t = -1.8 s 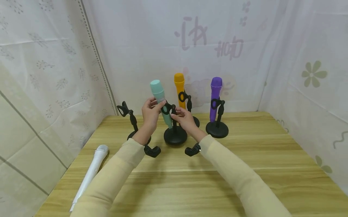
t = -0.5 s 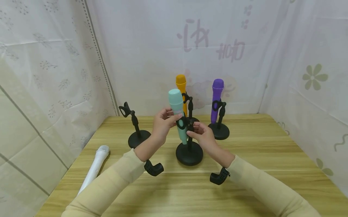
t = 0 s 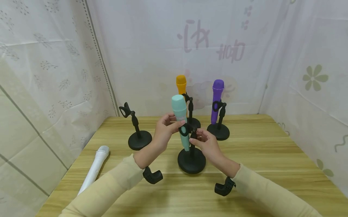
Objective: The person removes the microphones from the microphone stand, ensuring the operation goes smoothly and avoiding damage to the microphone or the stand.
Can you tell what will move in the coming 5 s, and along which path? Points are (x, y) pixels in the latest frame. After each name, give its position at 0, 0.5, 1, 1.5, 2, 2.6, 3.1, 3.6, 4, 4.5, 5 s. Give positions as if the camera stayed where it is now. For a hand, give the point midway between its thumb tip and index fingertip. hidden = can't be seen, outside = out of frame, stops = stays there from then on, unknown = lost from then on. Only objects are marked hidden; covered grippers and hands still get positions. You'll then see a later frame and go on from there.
mint green microphone: (183, 123) (182, 127) (182, 129) (182, 130) (182, 130) (182, 130) (182, 130) (182, 130) (181, 129) (180, 127) (180, 126)
left hand: (178, 118) (178, 122) (177, 125) (177, 126) (177, 125) (177, 123) (177, 122) (176, 122) (176, 121) (175, 120) (174, 118)
right hand: (187, 136) (187, 140) stops

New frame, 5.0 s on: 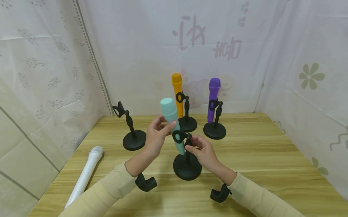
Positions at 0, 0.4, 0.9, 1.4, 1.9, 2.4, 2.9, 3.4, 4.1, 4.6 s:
mint green microphone: (175, 127) (174, 125) (171, 124) (167, 126) (167, 128) (166, 131) (163, 135) (156, 143) (143, 156) (133, 164)
black microphone stand: (188, 153) (188, 153) (188, 153) (188, 152) (188, 153) (188, 152) (188, 153) (186, 150) (181, 140) (175, 131)
left hand: (169, 118) (167, 117) (164, 116) (159, 116) (159, 118) (158, 121) (155, 123) (148, 128) (138, 139) (130, 147)
right hand: (182, 143) (183, 143) (182, 143) (182, 143) (183, 143) (183, 144) (183, 144) (181, 141) (175, 129) (169, 120)

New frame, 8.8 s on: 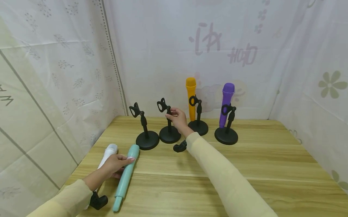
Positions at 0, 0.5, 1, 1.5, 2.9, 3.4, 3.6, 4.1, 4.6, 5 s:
mint green microphone: (127, 176) (128, 175) (129, 175) (132, 174) (136, 178) stops
black microphone stand: (170, 122) (171, 122) (174, 120) (176, 120) (180, 116) stops
left hand: (126, 161) (126, 161) (125, 161) (126, 161) (131, 146) (151, 139) (158, 135) (172, 123) (181, 108) (184, 99)
right hand: (163, 112) (162, 112) (163, 112) (164, 112) (174, 115) (181, 116) (184, 116) (193, 116) (196, 115) (198, 111)

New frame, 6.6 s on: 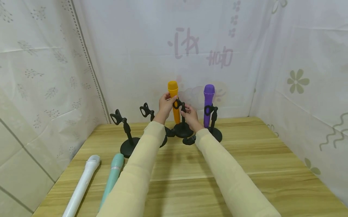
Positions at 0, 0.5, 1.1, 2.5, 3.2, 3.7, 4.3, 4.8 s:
orange microphone: (175, 102) (175, 102) (175, 102) (178, 112) (181, 121) (182, 126) (181, 129) (182, 130)
black microphone stand: (183, 118) (183, 118) (184, 120) (187, 134) (191, 144) (192, 149) stops
left hand: (170, 93) (170, 93) (170, 92) (174, 103) (176, 113) (177, 118) (177, 121) (178, 123)
right hand: (178, 108) (177, 108) (178, 109) (183, 122) (186, 132) (187, 138) (186, 140) (187, 141)

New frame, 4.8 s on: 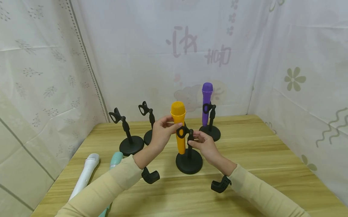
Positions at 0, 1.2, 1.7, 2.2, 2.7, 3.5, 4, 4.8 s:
orange microphone: (180, 128) (179, 128) (179, 128) (179, 128) (179, 128) (179, 127) (178, 125) (177, 122)
left hand: (176, 121) (174, 120) (175, 120) (176, 120) (175, 120) (174, 119) (174, 116) (172, 113)

